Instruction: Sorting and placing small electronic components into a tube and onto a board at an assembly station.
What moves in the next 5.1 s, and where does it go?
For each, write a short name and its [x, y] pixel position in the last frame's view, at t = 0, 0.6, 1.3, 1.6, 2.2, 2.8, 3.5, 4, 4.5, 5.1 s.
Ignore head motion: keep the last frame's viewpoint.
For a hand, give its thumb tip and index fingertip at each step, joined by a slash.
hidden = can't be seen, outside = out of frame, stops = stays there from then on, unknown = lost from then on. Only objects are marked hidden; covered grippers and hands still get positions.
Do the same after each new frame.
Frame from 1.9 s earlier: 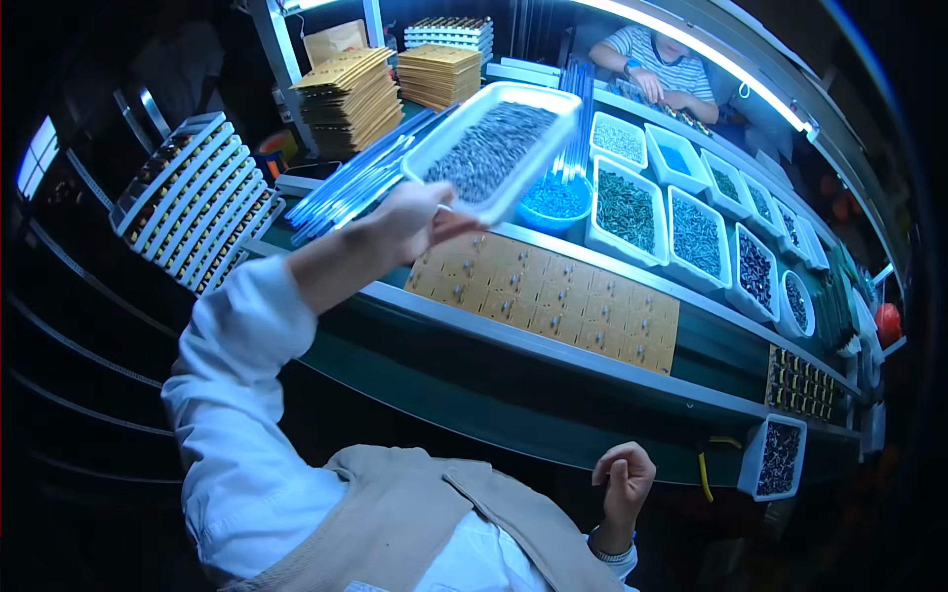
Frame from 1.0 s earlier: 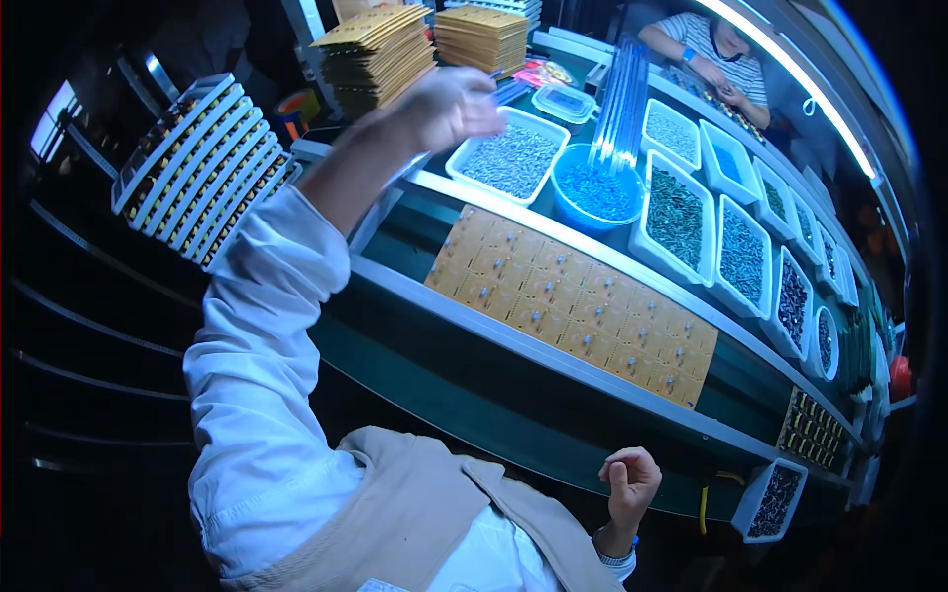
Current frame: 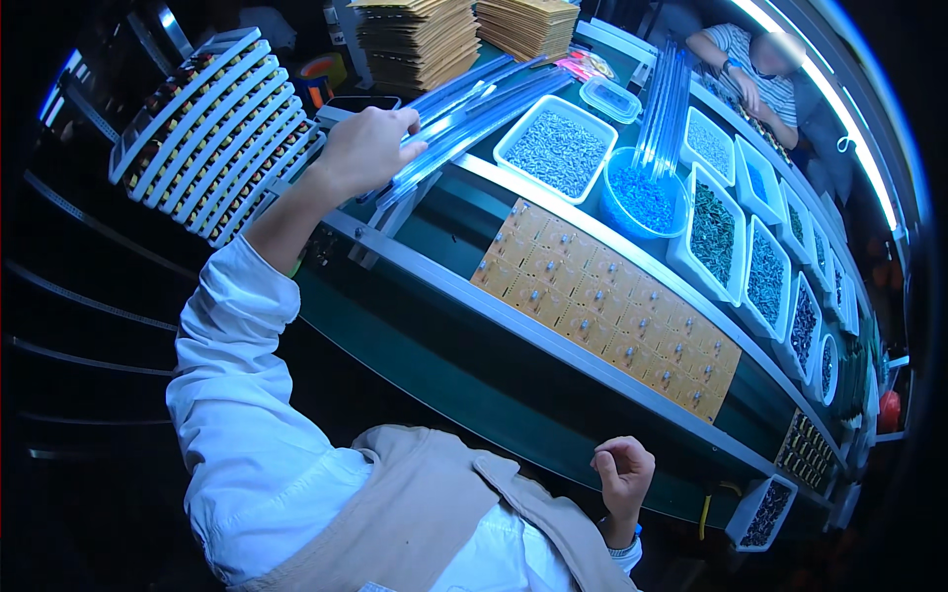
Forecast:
long clear plastic chip tube: hidden hidden [473, 103] [526, 164] [590, 289] [434, 446] [577, 401] [570, 390] [544, 385] [541, 414]
left hand: [414, 148]/[407, 134] [425, 173]/[415, 144] [429, 136]/[413, 152] [501, 204]/[513, 211] [650, 451]/[664, 403] [601, 468]/[615, 466] [658, 421]/[662, 406] [652, 406]/[657, 390] [657, 400]/[662, 386] [650, 438]/[659, 429]

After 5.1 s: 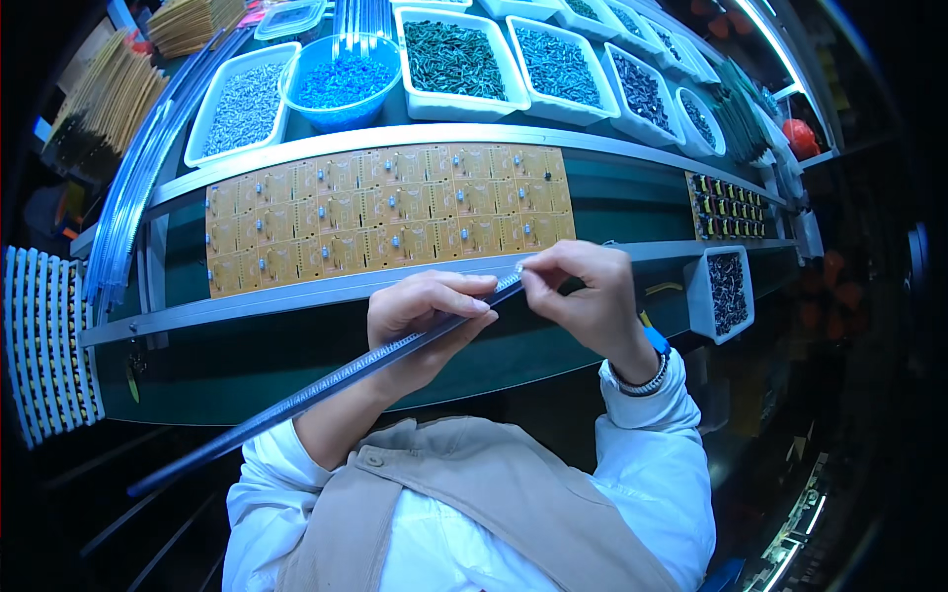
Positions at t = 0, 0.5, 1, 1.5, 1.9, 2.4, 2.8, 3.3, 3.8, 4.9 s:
long clear plastic chip tube: [329, 385] [325, 360] [309, 375] [327, 384] [331, 357] [322, 358] [299, 402] [293, 383] [292, 383] [301, 390]
small black chip: [520, 268] [557, 201] [553, 209] stops
left hand: [489, 323]/[486, 311] [465, 304]/[454, 288] [475, 294]/[469, 280] [487, 316]/[484, 305] [463, 307]/[453, 290] [464, 297]/[454, 281] [471, 317]/[469, 300] [445, 297]/[433, 285] [439, 297]/[428, 283] [460, 310]/[455, 297]
right hand: [528, 275]/[525, 271] [570, 207]/[565, 195] [526, 245]/[522, 240] [529, 270]/[526, 263] [578, 240]/[573, 231] [571, 242]/[565, 229] [506, 262]/[494, 274] [518, 173]/[514, 163] [512, 176]/[510, 165] [493, 261]/[486, 261]

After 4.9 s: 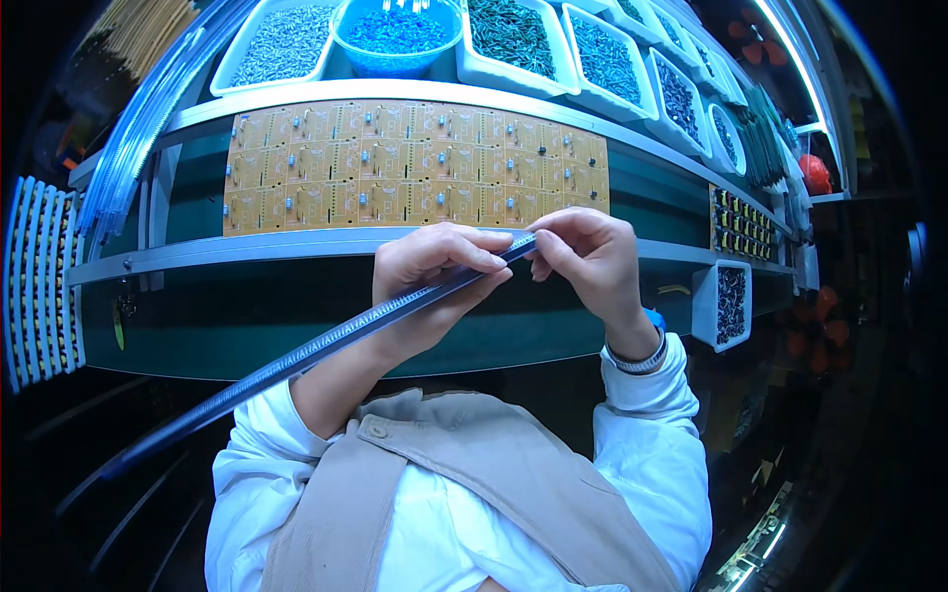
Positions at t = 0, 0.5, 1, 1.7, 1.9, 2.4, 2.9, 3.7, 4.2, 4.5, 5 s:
long clear plastic chip tube: [318, 348] [317, 342] [314, 353] [310, 367] [315, 345] [325, 341] [318, 326] [261, 375] [206, 362] [198, 359] [194, 375]
left hand: [500, 280]/[501, 265] [494, 266]/[490, 248] unknown
right hand: [538, 235]/[528, 235] [558, 188]/[559, 179] [557, 190]/[558, 180] [526, 229]/[513, 232] [537, 239]/[526, 242] [556, 227]/[558, 217] [553, 222]/[560, 214] [499, 243]/[495, 212] [235, 429]/[147, 404] [326, 301]/[280, 247] [376, 261]/[373, 217]

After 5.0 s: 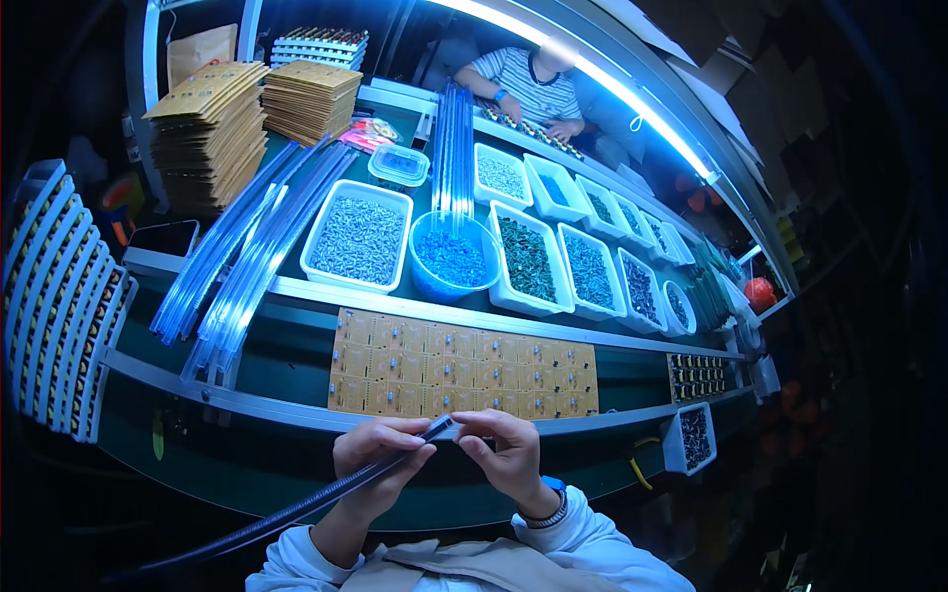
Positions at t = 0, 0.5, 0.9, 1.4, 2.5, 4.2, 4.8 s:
long clear plastic chip tube: [296, 512] [297, 513] [305, 546] [327, 521] [357, 476] hidden [358, 523]
left hand: [432, 452]/[418, 441] [440, 452]/[432, 441] [444, 462]/[444, 456] [475, 475]/[471, 471] [454, 432]/[445, 420] unknown
right hand: [456, 441]/[456, 411] [458, 429]/[453, 415] [460, 440]/[449, 436] [496, 450]/[496, 443] [527, 356]/[523, 348] [525, 384]/[525, 377] [510, 417]/[502, 415]

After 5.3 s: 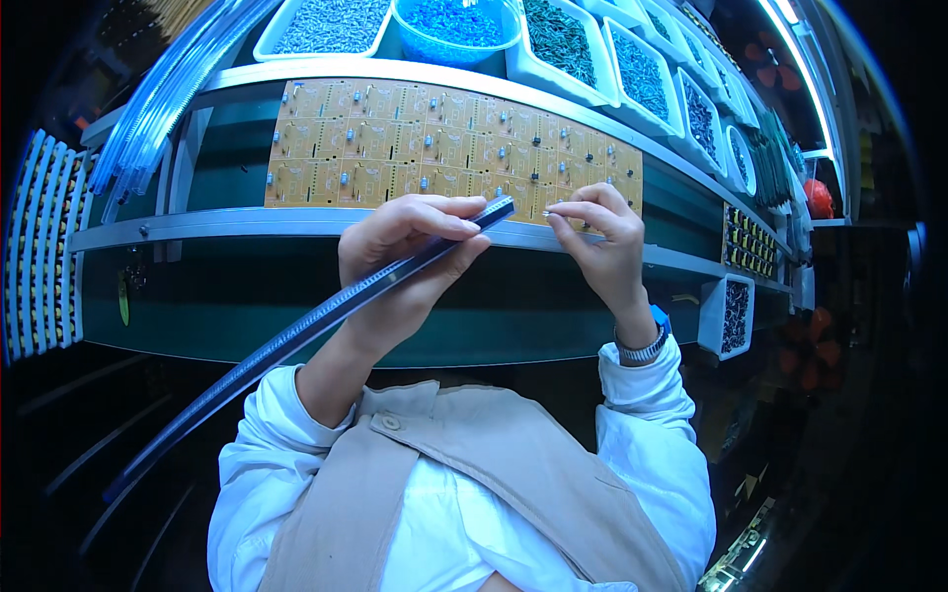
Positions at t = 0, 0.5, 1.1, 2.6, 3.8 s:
long clear plastic chip tube: [304, 332] [294, 350] [284, 370] [239, 357] [248, 370]
right hand: [552, 219]/[556, 211] [540, 219]/[544, 213] [513, 223]/[504, 217] [468, 202]/[457, 199] [475, 225]/[471, 214]

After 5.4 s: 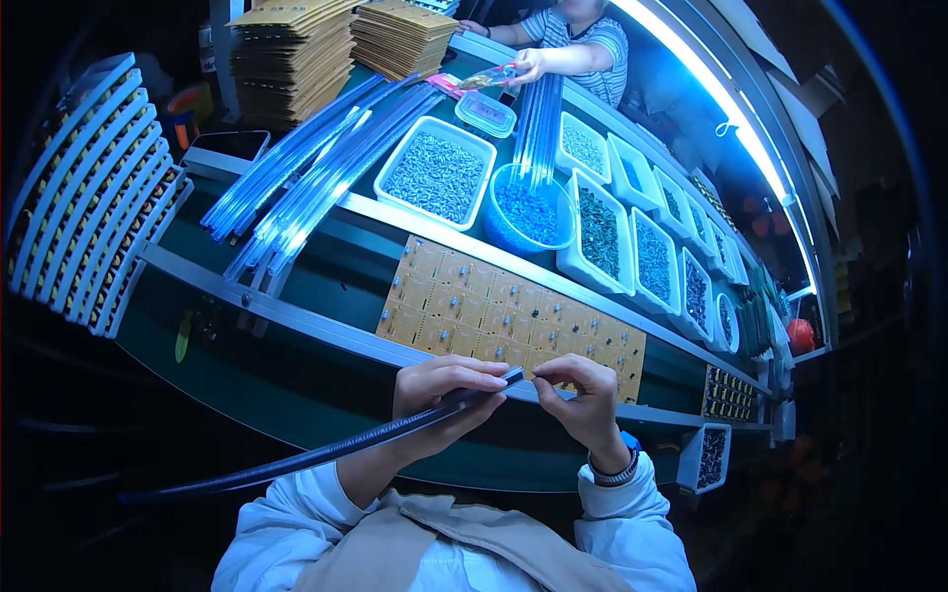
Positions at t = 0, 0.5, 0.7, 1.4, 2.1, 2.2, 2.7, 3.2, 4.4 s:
long clear plastic chip tube: [329, 451] [330, 450] [330, 450] [323, 454] [320, 460] [324, 458] [332, 452] [333, 453] [383, 419]
left hand: [502, 399]/[502, 384] [501, 397]/[502, 382] [501, 398]/[502, 383] [497, 393]/[497, 380] [500, 396]/[500, 383] [502, 398]/[502, 386] [502, 406]/[503, 391] [502, 405]/[503, 390] [485, 380]/[481, 361]

